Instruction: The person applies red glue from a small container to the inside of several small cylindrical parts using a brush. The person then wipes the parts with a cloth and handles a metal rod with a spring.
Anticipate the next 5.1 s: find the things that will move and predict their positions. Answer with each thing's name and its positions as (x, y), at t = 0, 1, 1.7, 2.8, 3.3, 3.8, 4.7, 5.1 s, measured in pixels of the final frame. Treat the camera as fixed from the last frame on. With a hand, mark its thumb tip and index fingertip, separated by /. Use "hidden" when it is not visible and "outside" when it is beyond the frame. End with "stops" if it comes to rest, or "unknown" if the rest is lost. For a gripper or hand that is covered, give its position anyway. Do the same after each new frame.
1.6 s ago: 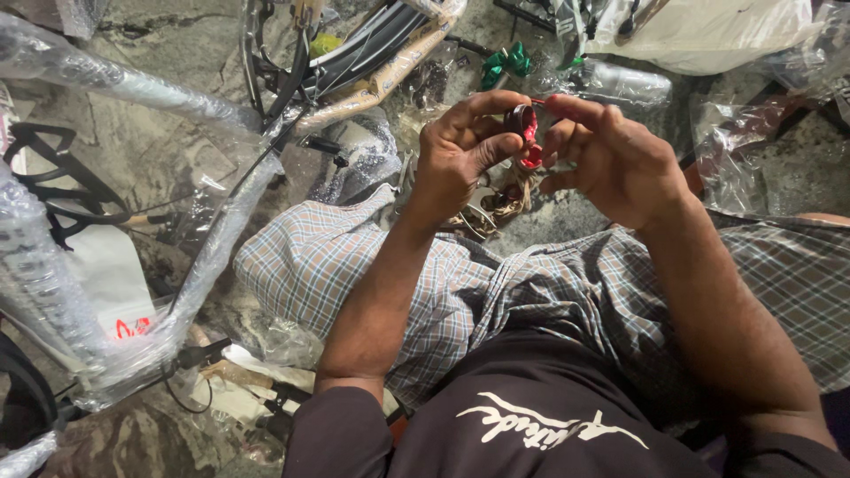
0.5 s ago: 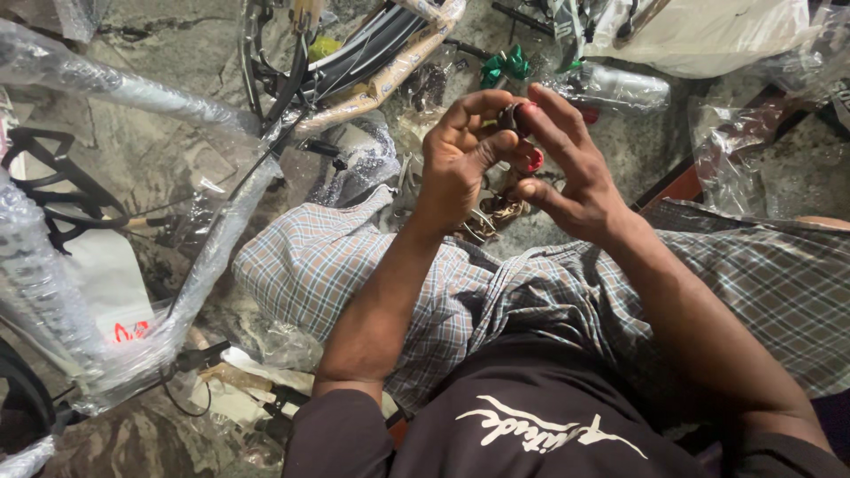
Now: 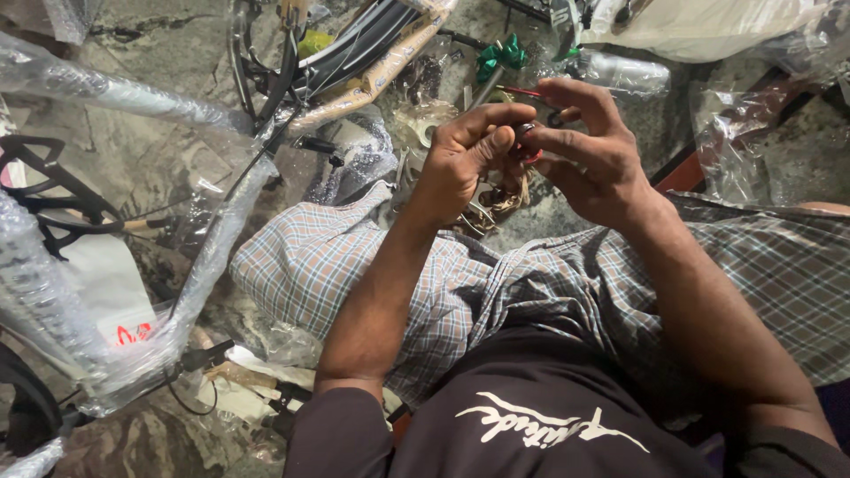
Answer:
small black metal ring cup: (525, 133) (514, 112) hidden (519, 101) (520, 116) (522, 119) (520, 115) (527, 123)
left hand: (507, 131)/(530, 113) (516, 133)/(509, 94) (521, 111)/(518, 102) (500, 117)/(503, 83) (501, 119)/(511, 91) (496, 116)/(514, 89) (511, 130)/(514, 102) (522, 139)/(522, 110)
right hand: (537, 161)/(528, 138) (551, 151)/(540, 136) (541, 187)/(532, 152) (564, 138)/(566, 66) (538, 168)/(526, 125) (558, 141)/(546, 108) (560, 134)/(547, 121) (571, 134)/(553, 119)

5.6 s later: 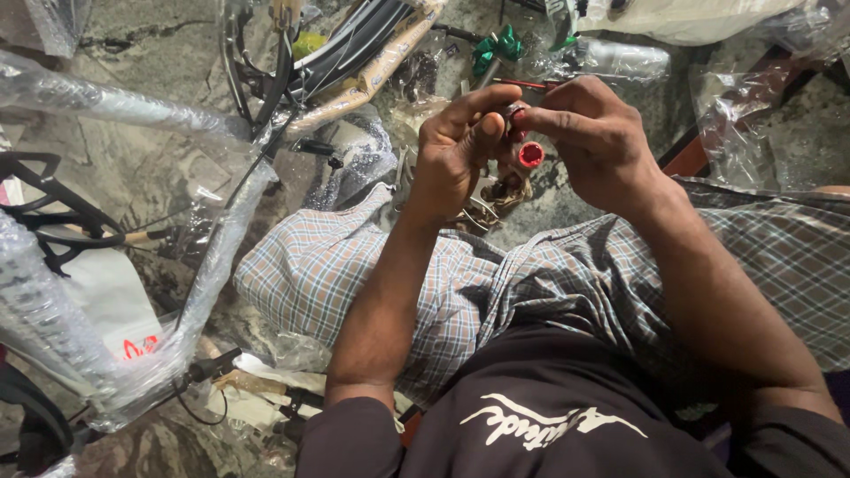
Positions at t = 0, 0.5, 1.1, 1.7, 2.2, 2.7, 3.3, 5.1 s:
left hand: (494, 118)/(512, 89) (498, 124)/(493, 89) (503, 128)/(507, 79) (504, 135)/(508, 97) (509, 147)/(518, 86) (514, 129)/(502, 128) (520, 117)/(506, 90) (495, 64)/(513, 79)
right hand: (548, 130)/(518, 121) (547, 169)/(531, 131) (549, 138)/(527, 122) (537, 151)/(513, 120) (546, 158)/(558, 107) unknown

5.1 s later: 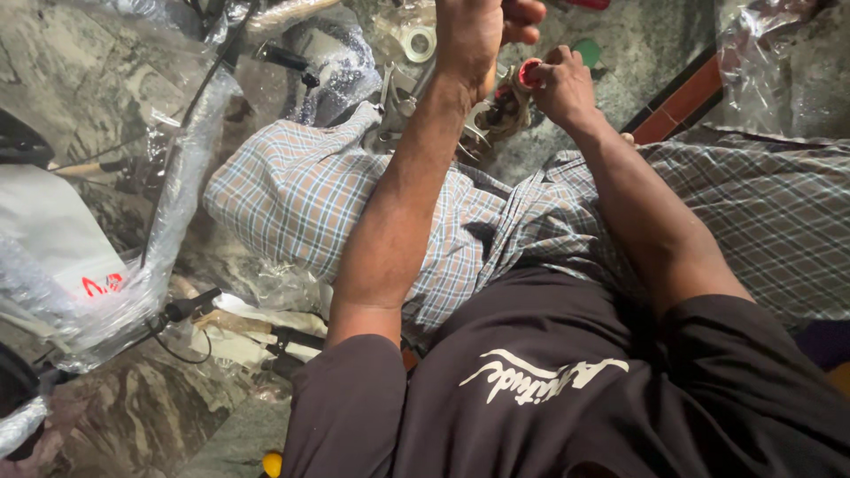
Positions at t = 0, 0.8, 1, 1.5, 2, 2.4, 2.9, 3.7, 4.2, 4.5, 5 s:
small black metal ring cup: hidden outside (564, 8) (547, 15) (550, 29) (550, 16) (543, 15) (542, 14) (544, 13) (539, 16) (532, 11)
left hand: outside outside (527, 8)/outside (521, 19)/outside (517, 18)/outside (522, 22)/outside (531, 39)/outside (525, 41)/outside (537, 44)/outside (532, 41)/outside (506, 15)/outside
right hand: (536, 87)/(527, 78) outside (634, 76)/outside (578, 89)/(561, 12) (609, 78)/outside (561, 95)/(583, 0) (559, 122)/outside (567, 87)/(567, 29) (564, 83)/outside (549, 90)/(582, 11) (570, 122)/outside

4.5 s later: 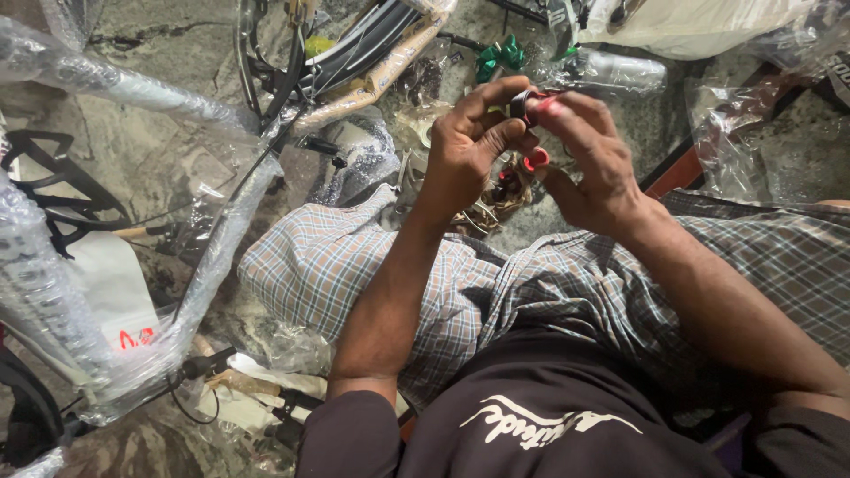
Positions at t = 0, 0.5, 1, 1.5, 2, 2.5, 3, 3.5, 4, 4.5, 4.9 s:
small black metal ring cup: (523, 108) (516, 104) (529, 112) (507, 93) (513, 98) (532, 123) (524, 108) (500, 94) (524, 109) (533, 130) (529, 118)
left hand: (518, 125)/(523, 87) (496, 107)/(513, 77) (501, 104)/(530, 91) (499, 103)/(497, 72) (514, 122)/(508, 79) (528, 145)/(541, 107) (518, 132)/(520, 88) (501, 116)/(497, 76) (509, 117)/(522, 85) (512, 121)/(538, 105) (521, 138)/(525, 100)
right hand: (533, 162)/(550, 107) (552, 187)/(551, 95) (529, 160)/(543, 79) (550, 154)/(533, 130) (536, 162)/(540, 112) (563, 145)/(557, 97) (568, 142)/(594, 63) (527, 169)/(533, 118) (537, 165)/(551, 113) (553, 160)/(572, 115) (537, 177)/(562, 100)

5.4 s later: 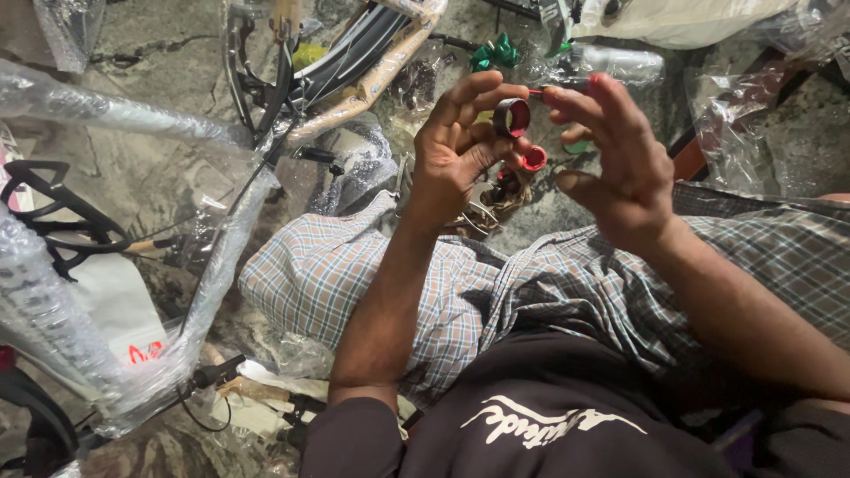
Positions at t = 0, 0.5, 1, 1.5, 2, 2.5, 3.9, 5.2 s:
small black metal ring cup: (511, 117) (516, 123) (516, 119) (518, 119) (512, 115) (497, 105) (504, 117) (511, 113)
left hand: (508, 140)/(497, 85) (499, 136)/(502, 79) (497, 127)/(508, 94) (508, 140)/(508, 110) (511, 139)/(508, 97) (484, 112)/(497, 85) (494, 117)/(509, 101) (502, 129)/(502, 93)
right hand: (564, 176)/(604, 77) (532, 176)/(538, 133) (564, 156)/(583, 100) (527, 164)/(546, 103) (538, 165)/(560, 106) (547, 181)/(565, 110) (519, 192)/(535, 108) (551, 156)/(544, 99)

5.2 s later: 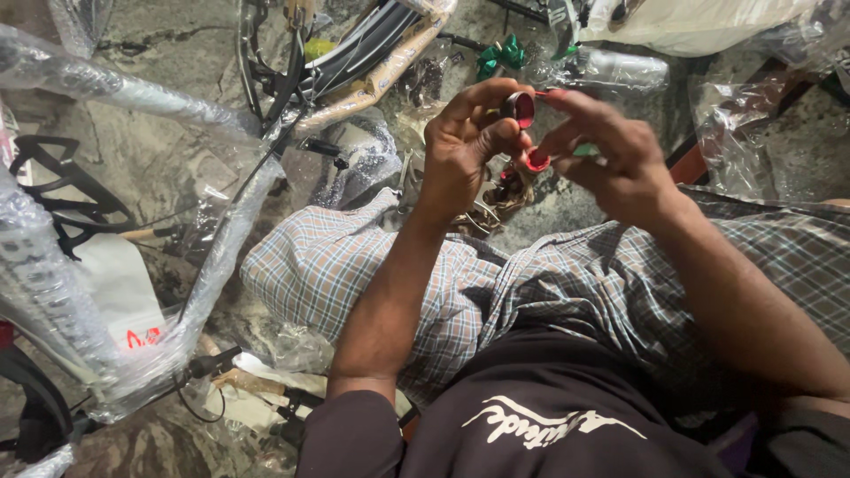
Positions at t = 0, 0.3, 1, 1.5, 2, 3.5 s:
left hand: (510, 125)/(511, 88) (508, 121)/(508, 101) (510, 121)/(521, 94) (511, 131)/(508, 105) (518, 124)/(511, 79) unknown
right hand: (558, 153)/(553, 94) (540, 175)/(528, 111) (552, 136)/(528, 119) (565, 169)/(548, 132) (543, 148)/(549, 103) (573, 145)/(578, 107)

